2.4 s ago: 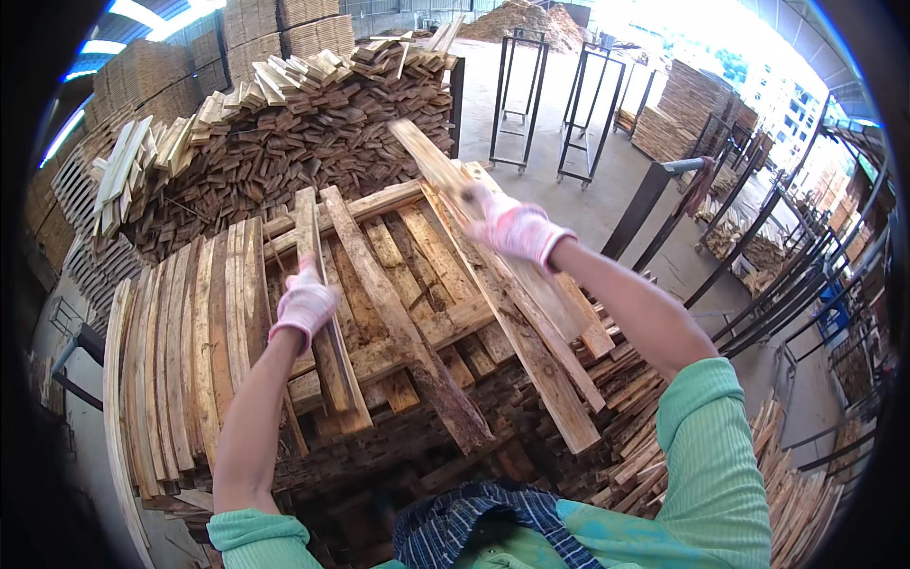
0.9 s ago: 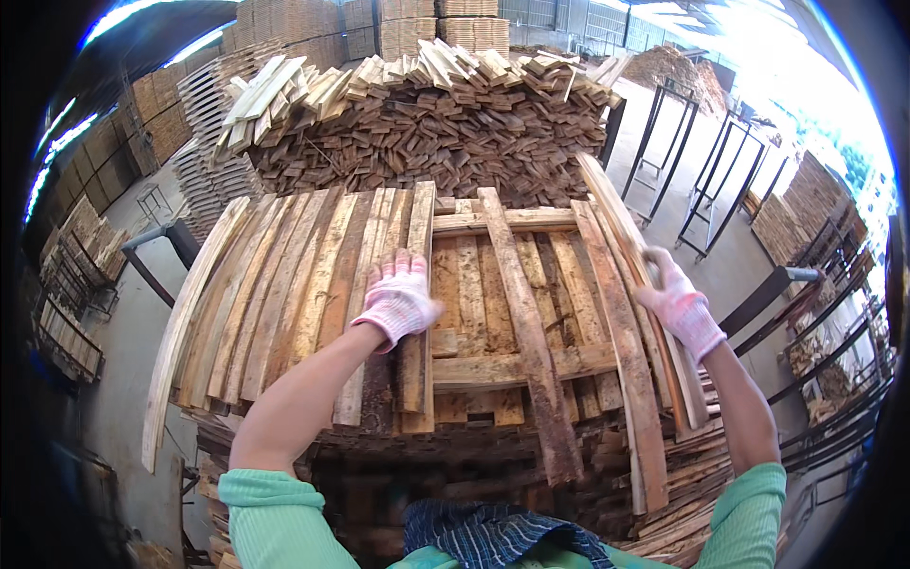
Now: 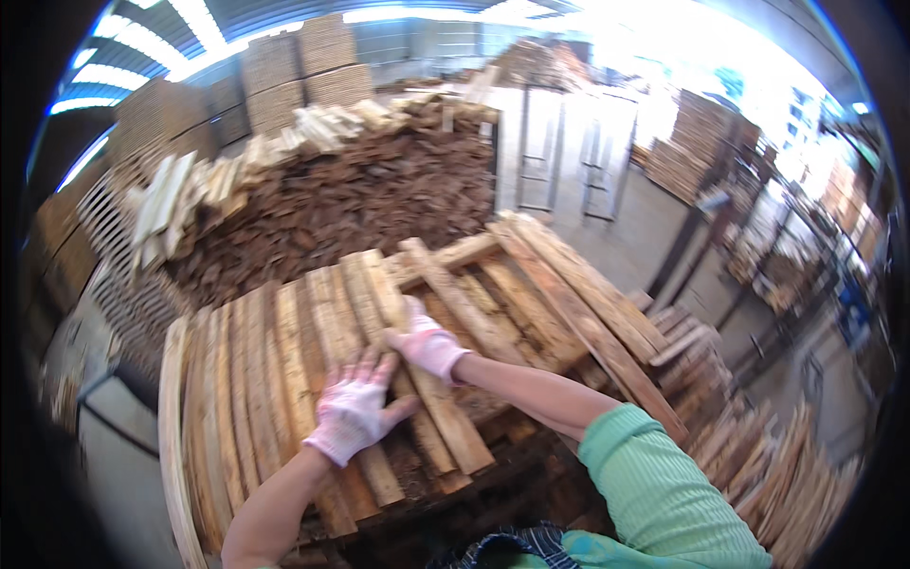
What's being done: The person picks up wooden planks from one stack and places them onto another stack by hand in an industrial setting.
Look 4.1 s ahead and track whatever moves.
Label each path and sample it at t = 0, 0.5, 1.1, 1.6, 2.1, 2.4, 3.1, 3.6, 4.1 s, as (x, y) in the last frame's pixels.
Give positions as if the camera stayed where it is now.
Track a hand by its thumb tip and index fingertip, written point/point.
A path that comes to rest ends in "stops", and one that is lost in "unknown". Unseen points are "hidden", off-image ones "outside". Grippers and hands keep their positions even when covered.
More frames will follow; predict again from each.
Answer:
pale yellow plank: (583, 277) (595, 288) (591, 287) (460, 346) (448, 344) (447, 347) (446, 368) stops
brown plank with dark end: (469, 313) (469, 313) (469, 313) (469, 313) (469, 313) (469, 313) (430, 323) (337, 406) (315, 348)
bunch of long pale slats: (172, 434) (172, 434) (172, 434) (172, 434) (172, 434) (174, 444) (186, 437) (299, 462) outside
right hand: (393, 332)/(412, 305) (595, 278)/(591, 265) (577, 289)/(567, 253) (440, 339)/(443, 312) (436, 339)/(441, 308) (434, 339)/(439, 304) (397, 311)/(402, 270) (291, 402)/(290, 366) (353, 354)/(326, 329)

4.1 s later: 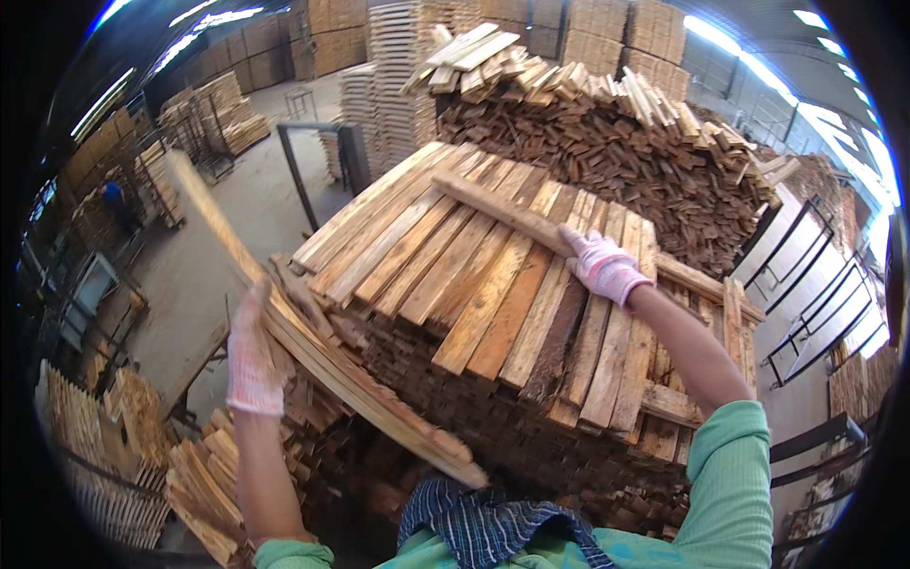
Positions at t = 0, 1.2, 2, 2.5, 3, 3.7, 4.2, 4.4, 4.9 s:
pale yellow plank: (643, 327) (643, 327) (643, 327) (641, 328) (638, 316) (645, 307) stops
brown plank with dark end: (547, 232) (527, 175) stops
bunch of long pale slats: (306, 349) (385, 344) (377, 326) (427, 401) (439, 377) (409, 326) (401, 249) (413, 250) (530, 289)
long reddish plank: (734, 341) (734, 341) (734, 341) (734, 341) (734, 341) (734, 341) (732, 381) (731, 393) (728, 423)
left hand: (258, 274)/(290, 282) (428, 375)/(435, 374) (381, 324)/(388, 326) (400, 364)/(414, 363) (442, 371)/(443, 366) (380, 304)/(392, 303) (486, 312)/(495, 261) (452, 291)/(464, 258) (453, 291)/(474, 244)
right hand: (572, 261)/(566, 227) (533, 191)/(520, 170) (662, 298)/(664, 273) (637, 289)/(651, 284) (640, 291)/(668, 268) (525, 403)/(515, 340) (561, 334)/(548, 291) (555, 331)/(538, 291) (719, 382)/(744, 358)

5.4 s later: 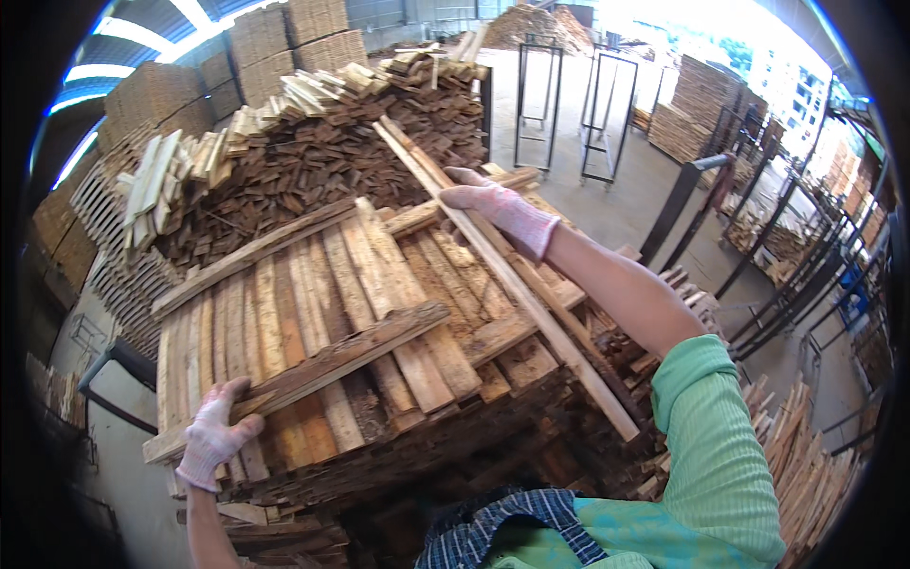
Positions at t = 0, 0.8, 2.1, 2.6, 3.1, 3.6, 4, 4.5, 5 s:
long reddish plank: (505, 270) (315, 316) stops
bundle of wide planks: hidden hidden (743, 458) (752, 457) (753, 459) (743, 453) (724, 451) (690, 472) (711, 465)
left hand: (257, 424)/(242, 381) (238, 432)/(202, 400) (733, 458)/(720, 446) (746, 488)/(731, 468) (746, 482)/(727, 477) (730, 471)/(715, 461) (716, 470)/(700, 460) (699, 479)/(684, 472) (729, 467)/(706, 479)
right hand: (442, 195)/(442, 175) (432, 310)/(442, 254) (764, 470)/(777, 476) (759, 477)/(775, 479) (761, 469)/(770, 479) (755, 462)/(761, 476) (724, 461)/(730, 481) (690, 508)/(684, 498) (746, 443)/(726, 460)

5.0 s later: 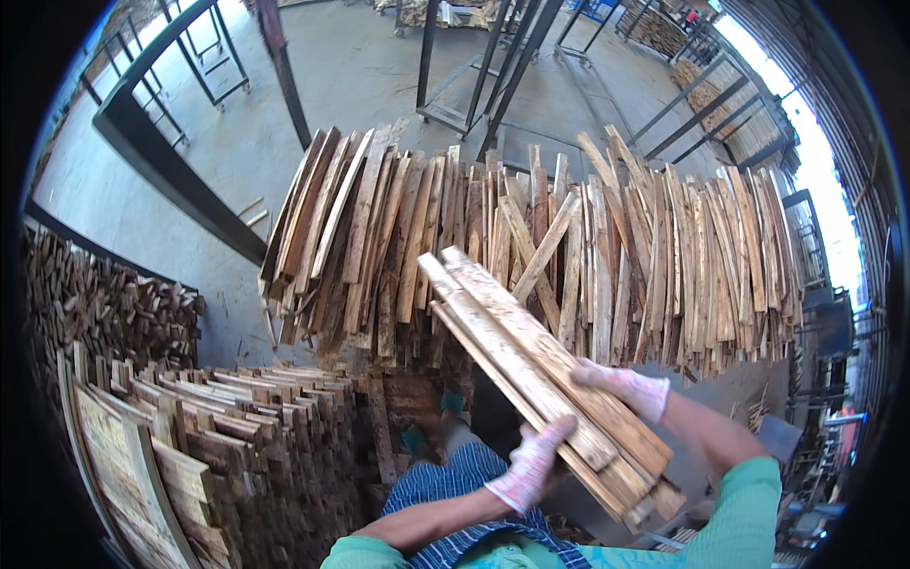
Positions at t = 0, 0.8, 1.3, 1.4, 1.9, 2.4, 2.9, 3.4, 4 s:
bundle of wide planks: (547, 377) (508, 354) (134, 549) hidden (132, 518) (124, 491) (125, 487) stops
orange-brown plank: hidden hidden hidden hidden (102, 423) (106, 422) (105, 408) (88, 386) (88, 458)
left hand: (572, 415)/(554, 410) (530, 383)/(478, 373) outside/(125, 518) unknown
right hand: (576, 375)/(564, 365) (513, 358)/(492, 307) (105, 500)/(85, 393) unknown

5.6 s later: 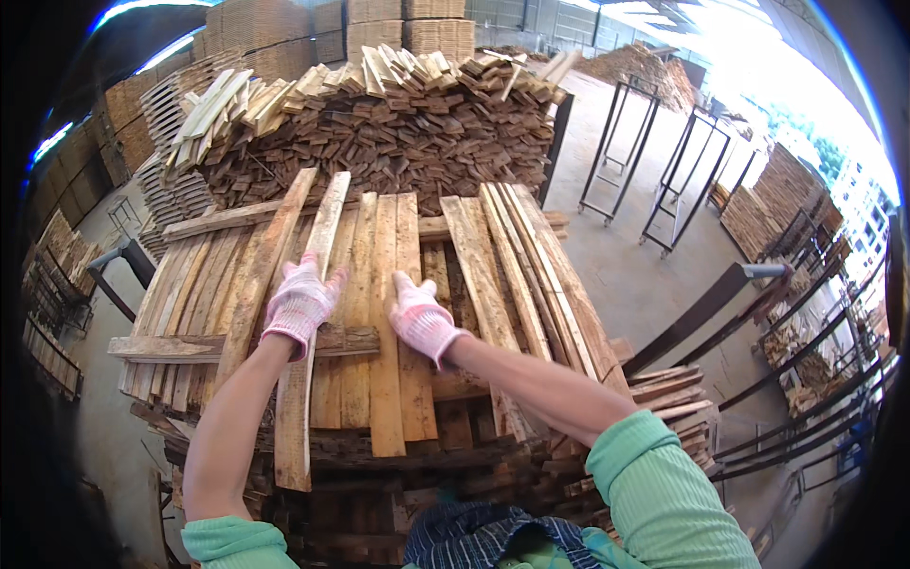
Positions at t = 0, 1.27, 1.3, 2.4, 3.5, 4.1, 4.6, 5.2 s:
long whitish plank: (304, 313) (338, 277) stops
yellow speckled plank: hidden (523, 299) (523, 300) (530, 307) (498, 317) stops
long pinkish-brown plank: (572, 292) (572, 292) (572, 292) (572, 292) (569, 324) (497, 387) hidden hidden
left hand: (349, 267)/(316, 247) (458, 285)/(432, 251) (456, 282)/(431, 251) (464, 278)/(449, 254) (476, 298)/(459, 262) (439, 262)/(427, 235) (591, 290)/(605, 263) (615, 556)/(620, 530)
right hand: (403, 282)/(419, 282) (510, 286)/(511, 271) (508, 285)/(508, 273) (479, 287)/(484, 260) (527, 304)/(530, 263) (486, 301)/(491, 285) outside (660, 558)/(665, 564)

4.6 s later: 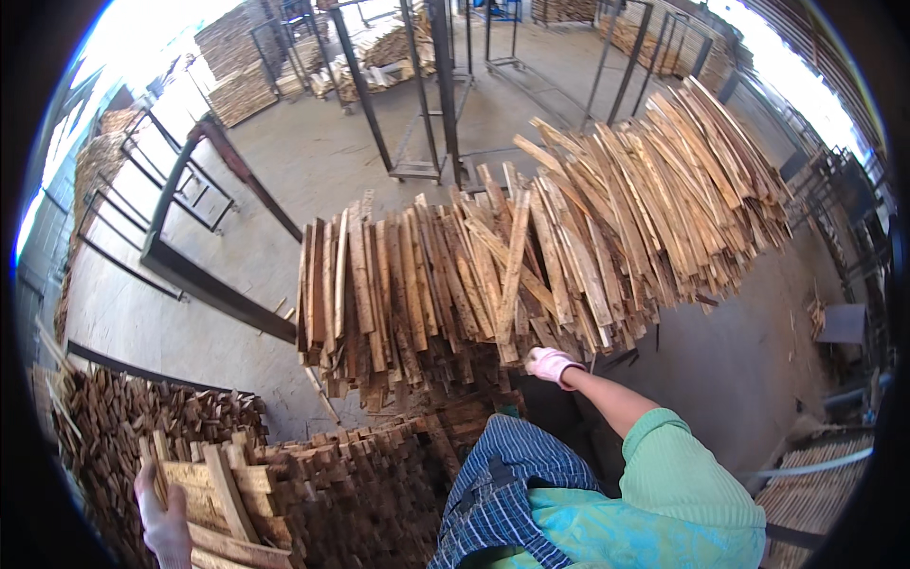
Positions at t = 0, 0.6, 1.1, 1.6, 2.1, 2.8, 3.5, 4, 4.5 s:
bundle of narrow planks: (512, 277) (508, 267) (490, 293) (485, 292) (527, 303) (508, 346) (199, 479) outside outside
left hand: (178, 495)/(156, 469) (507, 328)/(477, 321) (495, 316)/(482, 332) (500, 315)/(494, 323) (561, 331)/(538, 343) (506, 336)/(507, 356) (242, 464)/(215, 473) unknown
right hand: (523, 366)/(530, 359) (518, 267)/(528, 254) (491, 294)/(510, 276) (491, 300)/(514, 289) (546, 306)/(542, 317) (499, 327)/(501, 339) (188, 471)/(166, 430) (149, 564)/(163, 550) (201, 537)/(204, 508)

